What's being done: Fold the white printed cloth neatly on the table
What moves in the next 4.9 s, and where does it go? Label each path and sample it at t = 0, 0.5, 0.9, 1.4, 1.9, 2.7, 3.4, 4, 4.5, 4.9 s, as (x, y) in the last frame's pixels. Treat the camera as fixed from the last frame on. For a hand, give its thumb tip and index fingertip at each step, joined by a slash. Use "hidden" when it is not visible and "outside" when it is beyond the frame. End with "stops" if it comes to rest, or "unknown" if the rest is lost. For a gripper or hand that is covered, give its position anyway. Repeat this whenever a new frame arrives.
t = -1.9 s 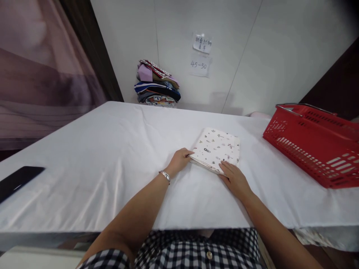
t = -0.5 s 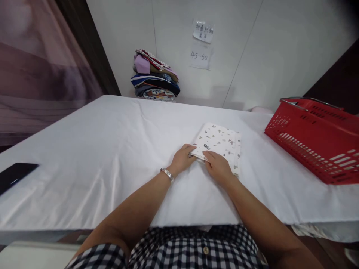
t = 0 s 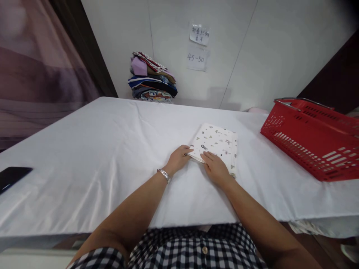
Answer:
left hand: (190, 155)/(195, 151) (190, 155)/(195, 151) (191, 156)/(195, 151) (189, 154)/(192, 147) (189, 160)/(202, 155) (198, 163)/(202, 155) (196, 163)/(202, 155) stops
right hand: (206, 163)/(200, 155) (205, 159)/(201, 154) (206, 160)/(201, 154) (204, 163)/(200, 154) (212, 168)/(213, 157) (233, 140)/(234, 142) (231, 140)/(234, 142) (233, 139)/(235, 142) (234, 135)/(233, 138) (231, 143)/(234, 140)

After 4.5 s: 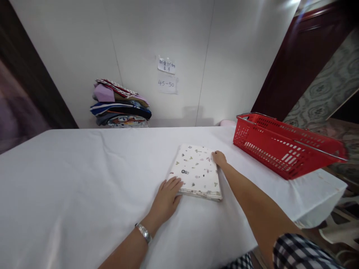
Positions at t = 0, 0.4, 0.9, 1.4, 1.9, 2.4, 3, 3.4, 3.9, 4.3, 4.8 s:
left hand: (178, 194)/(184, 183) (178, 194)/(184, 183) (176, 191)/(178, 183) (183, 199)/(180, 196) stops
right hand: (213, 152)/(213, 154) (211, 161)/(214, 157) (214, 176)/(217, 165) (216, 171)/(215, 167) (214, 175)/(216, 177) (217, 174)/(218, 177) (219, 175)/(225, 183) (217, 177)/(222, 182) (223, 176)/(226, 185) (225, 187)/(221, 180) (226, 184)/(220, 181)

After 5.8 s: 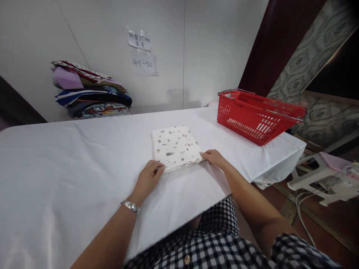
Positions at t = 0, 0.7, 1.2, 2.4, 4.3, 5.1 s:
left hand: (164, 167)/(165, 170) (164, 168)/(166, 170) (163, 169)/(166, 171) (170, 145)/(163, 140) (167, 138)/(161, 133) (163, 152)/(154, 144)
right hand: (201, 154)/(204, 159) (201, 152)/(201, 149) (183, 157)/(185, 149) (183, 157)/(185, 148) (175, 134)/(179, 129) (197, 153)/(197, 145)

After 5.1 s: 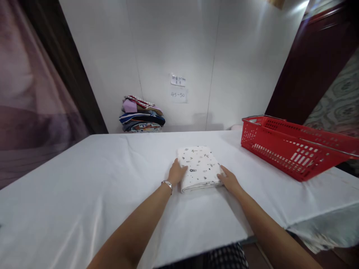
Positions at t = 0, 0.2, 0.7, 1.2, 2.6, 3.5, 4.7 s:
white printed cloth: (199, 167) (196, 164) (184, 161) stops
left hand: (187, 167)/(180, 159) (182, 167)/(174, 157) (172, 165)/(166, 160) (175, 165)/(171, 160) (181, 177)/(183, 176) stops
right hand: (219, 174)/(219, 166) (212, 170)/(212, 161) (202, 164)/(202, 157) (193, 172)/(189, 170) (195, 171)/(190, 173) stops

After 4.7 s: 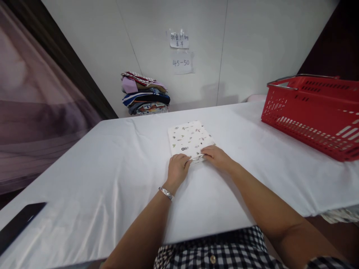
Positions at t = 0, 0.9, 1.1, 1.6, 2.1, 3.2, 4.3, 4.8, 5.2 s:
right hand: (204, 156)/(199, 155) (209, 151)/(204, 152) (211, 152)/(205, 153) (215, 151)/(210, 152) (217, 151)/(212, 151) (218, 150)/(213, 149) (216, 148)/(219, 151) (218, 146)/(222, 149) (218, 149)/(220, 151)

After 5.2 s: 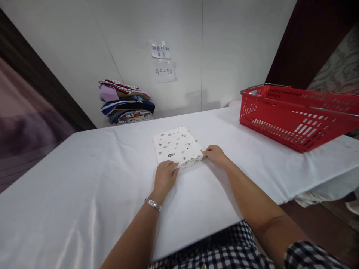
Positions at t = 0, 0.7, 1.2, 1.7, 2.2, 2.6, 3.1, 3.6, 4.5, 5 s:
white printed cloth: (177, 146) (177, 147) (178, 148) (178, 148) (181, 151) (181, 151) (182, 150) (179, 151) (183, 154) (188, 163)
left hand: (177, 168)/(179, 165) (177, 168)/(179, 165) (178, 169)/(181, 164) (167, 163)/(166, 161) (177, 167)/(173, 166) (190, 176)/(186, 171) (187, 177)/(185, 175) (184, 172)/(186, 177) (158, 145)/(155, 143) (158, 168)/(155, 172)
right hand: (204, 152)/(206, 155) (204, 154)/(205, 154) (205, 152)/(206, 151) (205, 152)/(204, 149) (212, 146)/(210, 144) (211, 146)/(209, 145) (211, 146)/(209, 147) (193, 158)/(190, 153) (194, 159)/(189, 156) (209, 151)/(202, 149)

